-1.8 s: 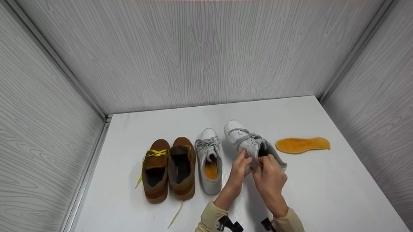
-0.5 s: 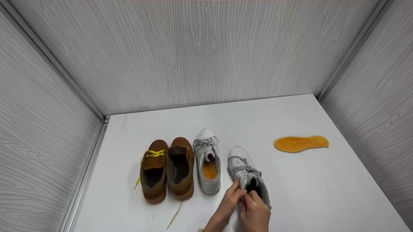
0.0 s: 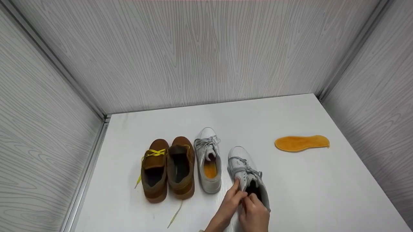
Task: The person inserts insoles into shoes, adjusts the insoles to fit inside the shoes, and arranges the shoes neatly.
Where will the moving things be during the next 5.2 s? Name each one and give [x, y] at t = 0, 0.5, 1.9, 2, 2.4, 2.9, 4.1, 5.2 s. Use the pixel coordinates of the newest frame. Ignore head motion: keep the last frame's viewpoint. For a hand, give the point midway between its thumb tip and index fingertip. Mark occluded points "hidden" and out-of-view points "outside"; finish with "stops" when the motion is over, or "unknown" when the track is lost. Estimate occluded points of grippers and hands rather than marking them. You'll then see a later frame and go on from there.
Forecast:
left hand: [239, 181] [239, 180] [241, 180] [242, 179] [243, 179] [247, 170] [249, 163] [268, 143]
right hand: [240, 197] [239, 197] [258, 180] [258, 179] [259, 179] [255, 171] [256, 166] [301, 143]

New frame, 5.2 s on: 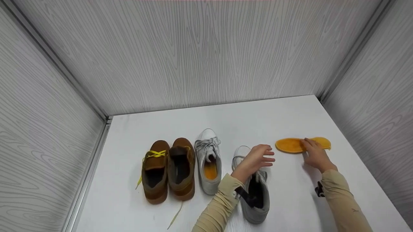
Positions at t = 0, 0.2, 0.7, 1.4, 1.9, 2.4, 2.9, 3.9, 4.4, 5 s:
orange insole: [303, 145] [303, 146] [299, 154] [287, 156] [282, 157] [275, 166] [268, 178] [278, 196] [275, 208] [265, 209]
left hand: [268, 145] [268, 145] [264, 145] [272, 143] [267, 141] [261, 148] [256, 158] [251, 167] stops
right hand: [301, 145] [300, 146] [296, 153] [279, 149] [273, 149] [264, 155] [259, 162] [264, 179] [262, 202] [255, 201]

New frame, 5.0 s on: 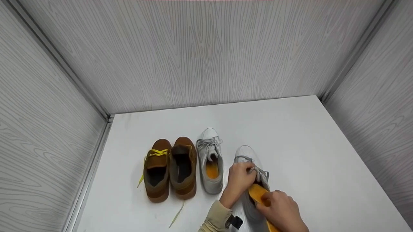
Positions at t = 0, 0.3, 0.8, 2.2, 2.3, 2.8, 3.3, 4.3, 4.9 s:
orange insole: [267, 208] [265, 205] [262, 207] [256, 191] stops
right hand: [257, 201] [257, 200] [252, 188] [254, 201] [254, 199] [251, 191] [257, 203] [257, 201] [253, 193]

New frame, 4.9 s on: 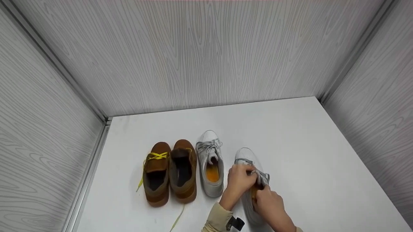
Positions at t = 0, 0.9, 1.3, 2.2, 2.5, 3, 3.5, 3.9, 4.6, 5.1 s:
white sneaker with grey laces: [253, 183] [253, 183] [253, 183] [253, 183] [255, 183] [254, 183] [254, 184] [254, 185] [253, 184] [242, 168]
orange insole: [256, 195] [255, 194] [255, 197] hidden hidden hidden hidden [259, 201] [259, 199] [247, 180]
left hand: [254, 168] [254, 168] [254, 168] [254, 168] [256, 169] [255, 168] [255, 169] [251, 175] [245, 187] [236, 170]
right hand: [254, 196] [258, 202] [255, 196] [255, 197] [254, 197] [255, 200] [255, 198] [263, 182] [261, 186] [252, 171]

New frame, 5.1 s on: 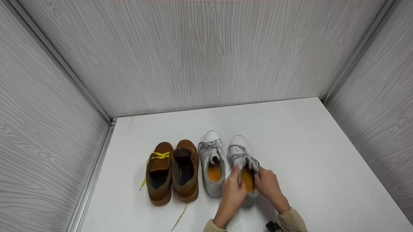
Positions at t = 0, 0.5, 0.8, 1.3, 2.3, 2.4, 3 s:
white sneaker with grey laces: [243, 168] [237, 161] stops
orange insole: [248, 180] [240, 169] [239, 168] [238, 169] hidden hidden hidden
left hand: [237, 170] [234, 163] [234, 164] [205, 161] [172, 173] stops
right hand: [253, 171] [246, 161] [244, 162] [240, 157] [222, 169] [222, 169] [218, 169]

